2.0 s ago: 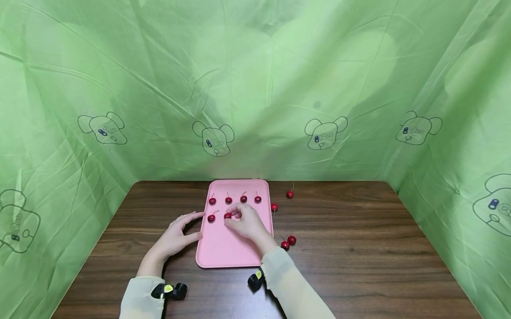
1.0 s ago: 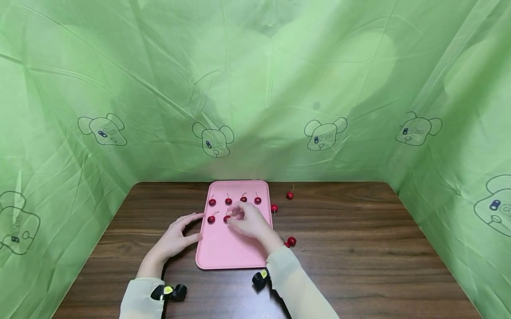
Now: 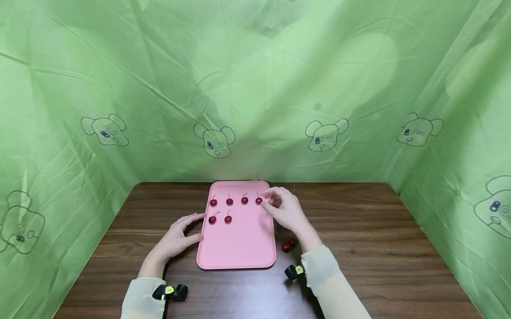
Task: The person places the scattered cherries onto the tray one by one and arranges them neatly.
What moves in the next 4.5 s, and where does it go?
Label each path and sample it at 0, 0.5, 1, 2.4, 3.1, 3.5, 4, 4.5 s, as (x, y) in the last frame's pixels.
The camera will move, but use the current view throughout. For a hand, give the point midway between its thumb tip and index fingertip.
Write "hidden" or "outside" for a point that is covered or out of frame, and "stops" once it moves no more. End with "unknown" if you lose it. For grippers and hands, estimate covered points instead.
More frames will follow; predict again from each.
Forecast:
right hand: (262, 201) (290, 194) (295, 194) (291, 196) stops

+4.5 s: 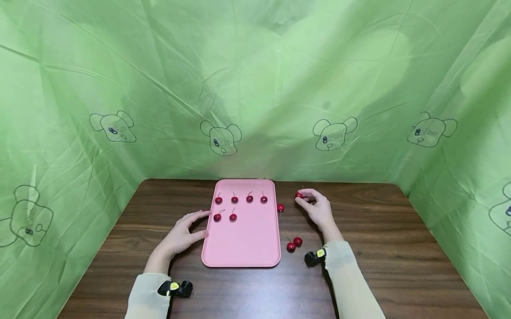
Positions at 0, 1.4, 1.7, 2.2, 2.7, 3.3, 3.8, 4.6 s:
red cherry: (299, 195) (255, 203) (250, 207) (248, 214) stops
right hand: (297, 197) (252, 204) (246, 208) (245, 216) (247, 218) (245, 220) (246, 220) (274, 198)

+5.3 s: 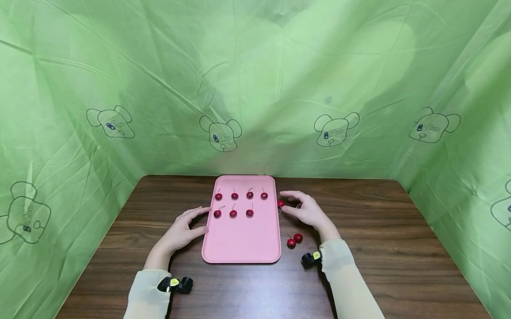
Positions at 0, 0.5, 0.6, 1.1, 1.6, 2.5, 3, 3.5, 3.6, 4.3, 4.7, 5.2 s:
red cherry: (281, 204) (281, 205) (281, 206) (281, 208) (293, 202) (299, 206) (298, 209) (299, 210) (299, 210) (300, 210) (290, 201) (269, 206)
right hand: (281, 202) (279, 206) (279, 207) (280, 211) (290, 204) (294, 207) (297, 209) (296, 212) (295, 212) (296, 212) (287, 203) (267, 208)

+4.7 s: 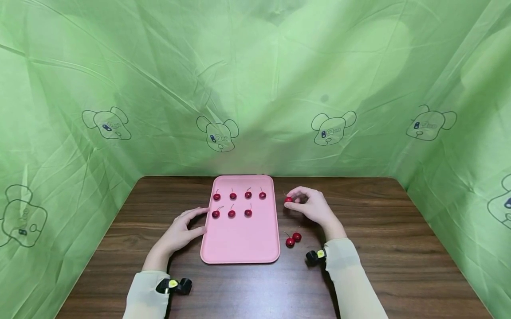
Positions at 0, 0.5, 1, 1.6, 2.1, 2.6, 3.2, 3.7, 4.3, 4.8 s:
red cherry: (288, 200) (267, 206) (265, 211) stops
right hand: (285, 202) (265, 207) (261, 214) (261, 215) (266, 210) (289, 210) (302, 226) (298, 236) (295, 239) (295, 240)

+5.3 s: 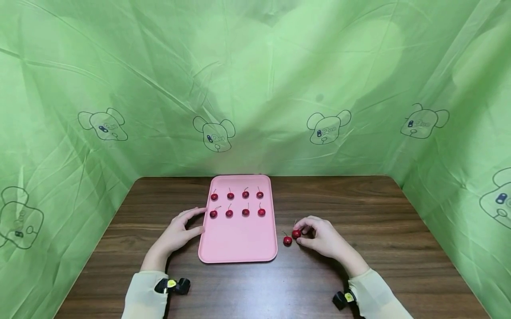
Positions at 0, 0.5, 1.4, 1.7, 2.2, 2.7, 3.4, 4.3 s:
red cherry: (296, 234) (295, 230) (255, 207) (233, 212) (216, 226) (211, 232) stops
right hand: (295, 237) (293, 234) (252, 209) (230, 216) (213, 230) (208, 237) (211, 236) (265, 224)

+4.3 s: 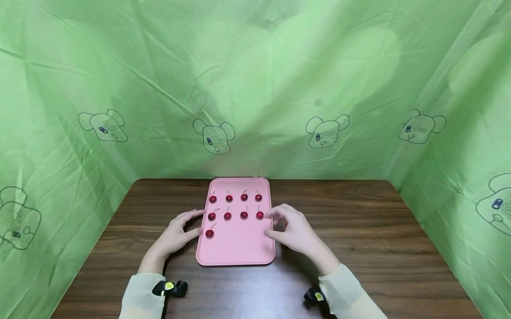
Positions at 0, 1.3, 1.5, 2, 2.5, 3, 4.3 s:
red cherry: (285, 244) (285, 244) (285, 244) (286, 243) (286, 242) (287, 241) (256, 218)
right hand: (264, 227) (287, 243) (287, 243) (285, 246) (283, 247) (284, 246) (253, 221)

